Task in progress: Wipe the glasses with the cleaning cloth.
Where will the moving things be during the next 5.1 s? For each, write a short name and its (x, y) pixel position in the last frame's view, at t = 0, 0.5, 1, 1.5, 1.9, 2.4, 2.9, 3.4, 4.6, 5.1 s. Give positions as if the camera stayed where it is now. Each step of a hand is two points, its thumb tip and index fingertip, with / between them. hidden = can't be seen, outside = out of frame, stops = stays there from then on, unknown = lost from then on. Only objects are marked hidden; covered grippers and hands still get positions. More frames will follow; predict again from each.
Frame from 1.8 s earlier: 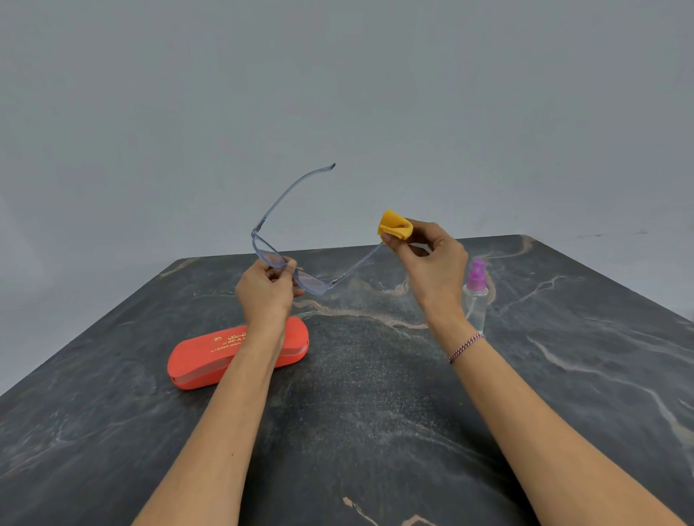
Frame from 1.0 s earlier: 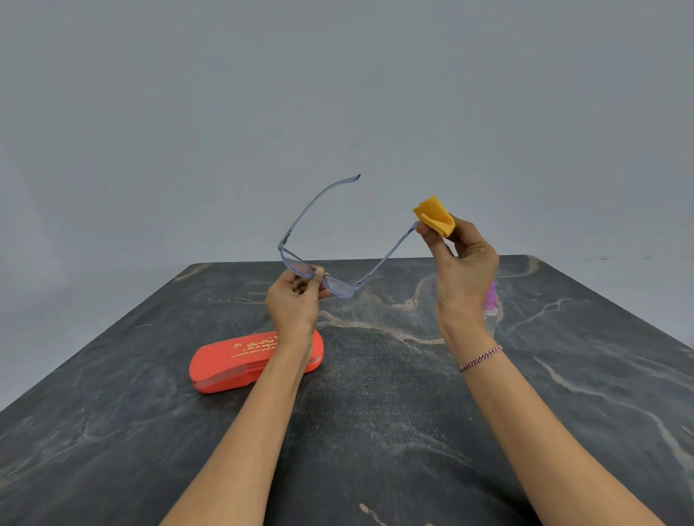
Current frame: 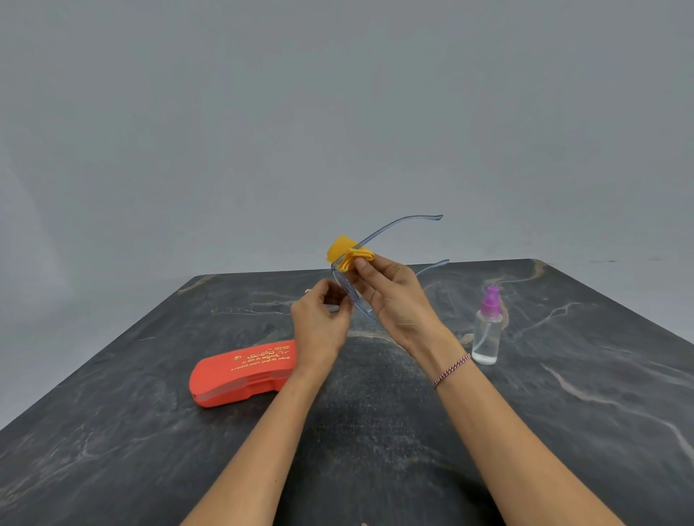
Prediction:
blue-framed glasses: (352, 291) (353, 294) (350, 294) (352, 296) (353, 295) (346, 296) (346, 295) (345, 294) (342, 289) (337, 292)
yellow cleaning cloth: (348, 253) (348, 257) (373, 244) (395, 237) (371, 250) (435, 229) (422, 231) (371, 253) (357, 266) (393, 247)
left hand: (351, 293)/(350, 296) (349, 293)/(352, 290) (344, 295)/(347, 294) (347, 295)/(350, 295) (344, 296)/(348, 298) (338, 298)/(343, 297) (340, 295)/(344, 293) (336, 295)/(340, 292) (325, 292)/(329, 290) (324, 295)/(329, 294)
right hand: (356, 263)/(341, 256) (350, 269)/(345, 258) (366, 250)/(366, 244) (386, 240)/(387, 232) (363, 255)/(363, 247) (434, 232)/(431, 227) (419, 234)/(417, 230) (366, 257)/(363, 251) (349, 267)/(344, 270) (387, 246)/(383, 249)

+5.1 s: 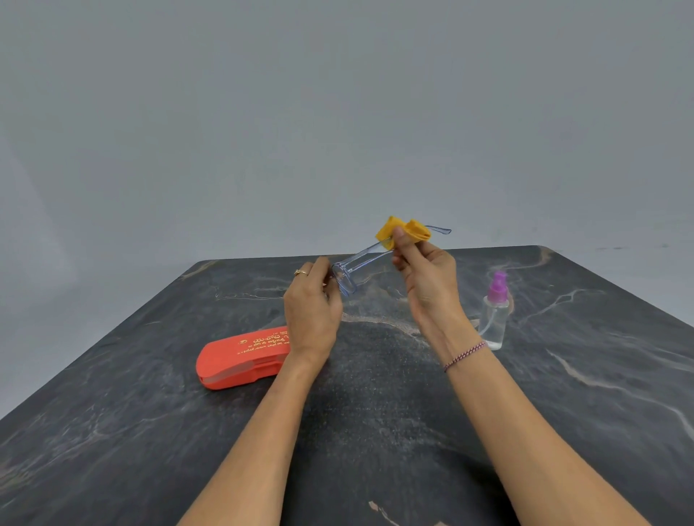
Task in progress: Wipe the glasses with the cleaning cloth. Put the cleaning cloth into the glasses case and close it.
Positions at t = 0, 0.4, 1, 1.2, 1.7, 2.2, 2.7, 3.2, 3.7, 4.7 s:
blue-framed glasses: (343, 277) (333, 273) (313, 267) (309, 270) (286, 290) (326, 322) (355, 329) (397, 350) (393, 363) (450, 371)
yellow cleaning cloth: (402, 230) (449, 217) (358, 333) (331, 374) (327, 397) (330, 407) stops
left hand: (329, 280)/(335, 279) (322, 277)/(326, 276) (314, 267)/(312, 269) (314, 267)/(313, 271) (295, 287)/(290, 296) (331, 316)/(329, 322) (348, 330)/(366, 321) (329, 323)/(322, 304) (324, 325)/(322, 308) (388, 361)/(392, 358)
right hand: (394, 231)/(390, 233) (443, 217)/(441, 217) (352, 344)/(370, 325) (336, 377)/(340, 367) (335, 386)/(342, 379) (388, 309)/(390, 298) (417, 307)/(420, 301) (454, 323)/(457, 312) (446, 349)/(440, 339) (492, 366)/(496, 366)

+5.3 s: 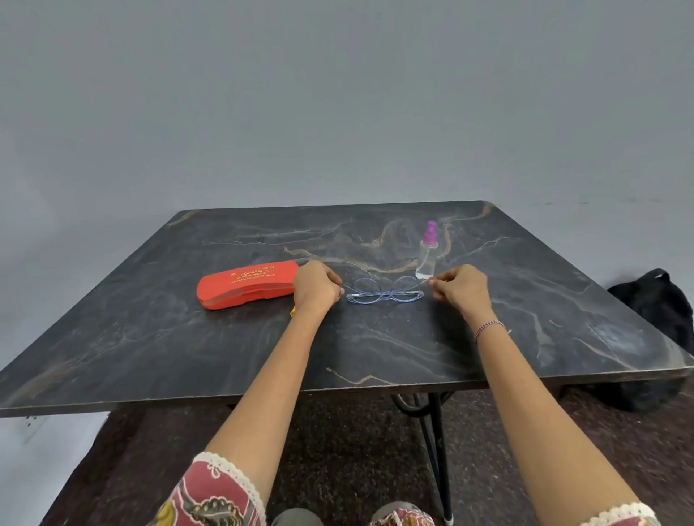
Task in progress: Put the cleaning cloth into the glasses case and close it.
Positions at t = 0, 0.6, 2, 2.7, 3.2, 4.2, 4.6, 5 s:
yellow cleaning cloth: (293, 311) (293, 311) (293, 311) (293, 311) (307, 310) (289, 282) (285, 274) (274, 279)
left hand: (342, 292)/(341, 286) (252, 264)/(241, 252) (259, 299)/(201, 247) (238, 275)/(225, 259) (314, 290)/(298, 304) (277, 264)/(279, 272) (244, 264)/(246, 268) (256, 262)/(254, 267)
right hand: (434, 281)/(432, 286) (282, 261)/(288, 252) (278, 277)/(278, 264) (297, 272)/(293, 273) (326, 292)/(316, 291) (297, 273)/(296, 278) (324, 268)/(333, 253) (292, 271)/(283, 268)

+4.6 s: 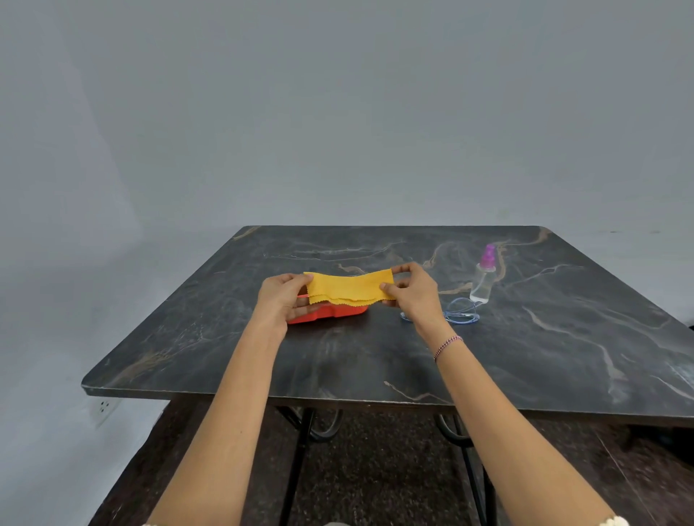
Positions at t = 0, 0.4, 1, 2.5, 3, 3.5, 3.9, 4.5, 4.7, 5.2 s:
yellow cleaning cloth: (349, 289) (339, 292) (342, 288) (340, 336) (335, 338) (335, 338) (335, 338) (329, 336) (322, 310) (315, 306)
red-orange glasses case: (325, 309) (325, 309) (325, 309) (325, 309) (317, 298) (316, 292) stops
left hand: (311, 277)/(313, 281) (321, 276)/(321, 281) (310, 268)/(302, 276) (306, 319)/(287, 334) (298, 314)/(289, 287) (286, 264)/(283, 287) (292, 264)/(288, 281) (294, 267)/(289, 280) stops
right hand: (383, 286)/(392, 271) (354, 286)/(345, 283) (351, 285)/(348, 280) (368, 327)/(369, 318) (360, 305)/(346, 304) (360, 306)/(343, 296) (341, 312)/(338, 309) (335, 314)/(335, 316) (329, 293)/(329, 293) (337, 289)/(326, 287)

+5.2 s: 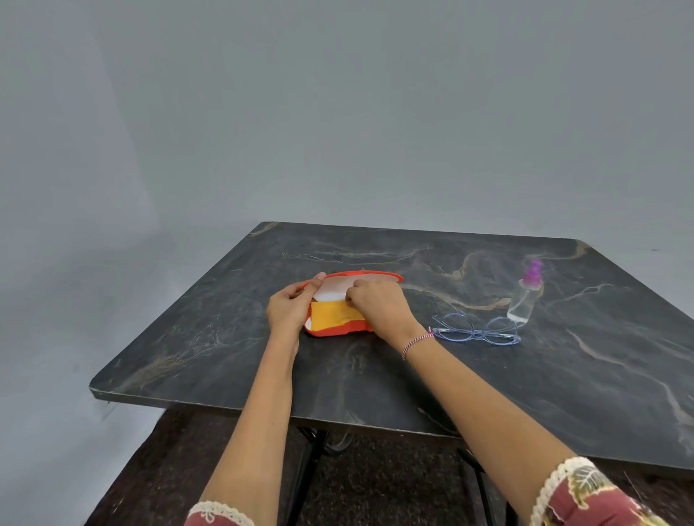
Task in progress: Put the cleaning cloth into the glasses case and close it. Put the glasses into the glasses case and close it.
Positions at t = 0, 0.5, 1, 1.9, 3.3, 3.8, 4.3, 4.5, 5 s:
blue-framed glasses: (475, 331) (475, 331) (475, 331) (475, 331) (477, 336) (454, 324) (427, 317) (416, 313) (389, 304)
yellow cleaning cloth: (338, 314) (340, 314) (344, 314) (360, 316) stops
red-orange glasses case: (349, 302) (351, 302) (354, 303) (360, 305) (359, 308) (359, 308) (370, 307) (357, 306) (359, 308)
left hand: (321, 272)/(315, 281) (321, 272)/(314, 279) (324, 274)/(317, 281) (330, 279)/(318, 272) (454, 319)/(457, 319) (436, 325)/(439, 320) (370, 295)/(369, 277) (344, 312)/(329, 282) (333, 292)/(325, 285)
right hand: (364, 298)/(351, 295) (373, 306)/(350, 310) (387, 306)/(369, 316) (398, 305)/(376, 298) (506, 332)/(503, 328) (465, 320)/(463, 316) (442, 308)/(438, 304) (431, 306)/(427, 299) (409, 295)/(405, 292)

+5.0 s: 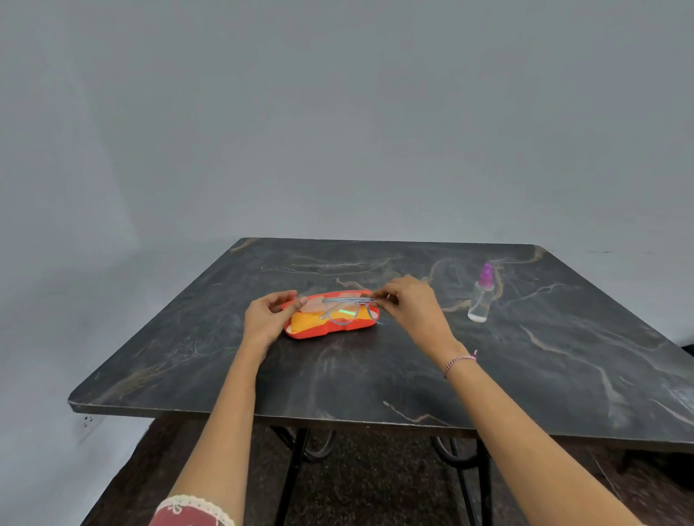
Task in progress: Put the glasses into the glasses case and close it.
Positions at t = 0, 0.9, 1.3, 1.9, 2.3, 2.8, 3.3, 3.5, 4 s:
blue-framed glasses: (357, 308) (329, 323) (335, 323) hidden hidden hidden hidden hidden hidden
red-orange glasses case: (332, 314) (329, 317) (332, 317) (337, 320) (337, 319) (338, 319) (358, 314) (373, 310) (370, 310)
left hand: (306, 300)/(299, 294) (302, 292)/(298, 295) (307, 299)/(302, 293) (316, 311)/(314, 286) (319, 315)/(313, 288) (322, 316)/(315, 290) (341, 311)/(335, 287) (355, 306)/(349, 284) (443, 271)/(418, 251)
right hand: (374, 299)/(371, 296) (343, 308)/(338, 303) (364, 284)/(358, 277) (352, 309)/(360, 284) (351, 313)/(361, 285) (351, 312)/(363, 286) (373, 308)/(385, 285) (388, 304)/(400, 282) (506, 261)/(521, 255)

